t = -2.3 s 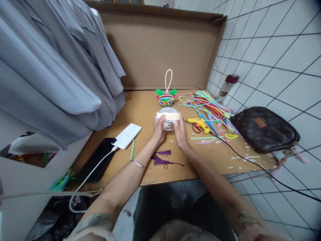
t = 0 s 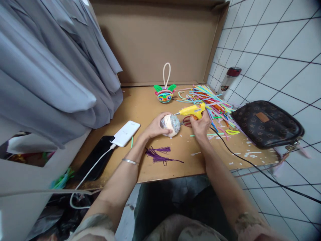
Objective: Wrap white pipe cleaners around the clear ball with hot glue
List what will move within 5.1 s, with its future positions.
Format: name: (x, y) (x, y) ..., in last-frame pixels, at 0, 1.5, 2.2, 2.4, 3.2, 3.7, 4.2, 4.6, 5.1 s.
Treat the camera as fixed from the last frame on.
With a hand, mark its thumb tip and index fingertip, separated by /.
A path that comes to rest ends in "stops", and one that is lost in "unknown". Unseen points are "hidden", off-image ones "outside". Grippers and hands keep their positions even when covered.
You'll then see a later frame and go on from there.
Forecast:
yellow hot glue gun: (194, 110) (198, 117) (191, 108) (190, 110) stops
left hand: (172, 132)/(171, 115) (166, 127)/(165, 113) (171, 128)/(169, 113) (171, 129)/(169, 113) (171, 130)/(171, 114) stops
right hand: (192, 116)/(197, 112) (195, 122)/(205, 117) (189, 110)/(193, 110) (189, 115)/(193, 113) (189, 116)/(193, 113) (188, 117)/(192, 114) stops

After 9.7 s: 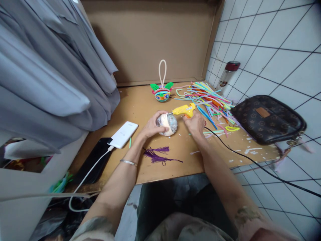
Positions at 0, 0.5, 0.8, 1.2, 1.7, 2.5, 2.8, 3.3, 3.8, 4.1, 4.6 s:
yellow hot glue gun: (185, 110) (184, 110) (184, 110) (185, 110) (185, 110) (185, 110) (186, 110) (201, 104) (200, 111) (197, 113) (198, 116)
right hand: (185, 116)/(190, 114) (185, 116)/(190, 114) (184, 116)/(189, 115) (185, 116)/(190, 114) (185, 116)/(190, 113) (186, 116)/(190, 113) (185, 116)/(190, 114) (195, 110)/(203, 108) (201, 115)/(205, 112) (200, 114)/(203, 111) (175, 117)/(172, 117)

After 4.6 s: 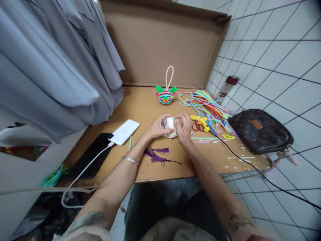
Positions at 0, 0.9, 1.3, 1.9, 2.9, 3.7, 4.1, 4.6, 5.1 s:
right hand: (178, 120)/(175, 119) (178, 123)/(175, 122) (174, 123)/(173, 121) (173, 123)/(173, 121) (173, 124)/(173, 121) (173, 127)/(174, 123) (173, 127)/(174, 123) (175, 126)/(174, 123) (175, 125)/(175, 122)

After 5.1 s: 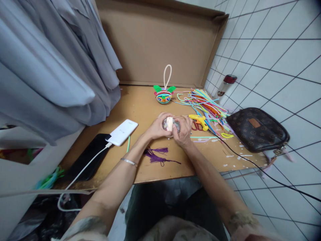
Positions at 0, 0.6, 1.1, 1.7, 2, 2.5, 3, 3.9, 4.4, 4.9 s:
long white pipe cleaner: hidden hidden hidden hidden hidden (237, 100) (241, 41) (188, 130) (173, 154) (175, 155)
left hand: (171, 132)/(173, 118) (171, 129)/(170, 116) (172, 128)/(169, 115) (171, 127)/(168, 115) (172, 127)/(169, 115) (172, 127)/(169, 114) (171, 127)/(168, 114) (170, 126)/(167, 114) stops
right hand: (174, 125)/(173, 121) (178, 122)/(176, 120) (218, 108)/(214, 109) (228, 113)/(225, 114) (227, 113)/(226, 112) (253, 99)/(249, 100) (289, 24)/(279, 26) unknown

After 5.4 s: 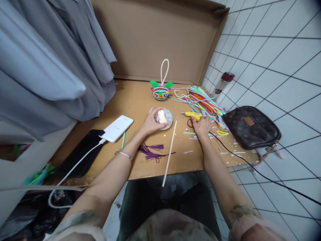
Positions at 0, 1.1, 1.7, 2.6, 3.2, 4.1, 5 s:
yellow hot glue gun: (194, 116) (183, 114) stops
right hand: (194, 118)/(200, 119) (182, 118)/(185, 115) (183, 119)/(186, 117) stops

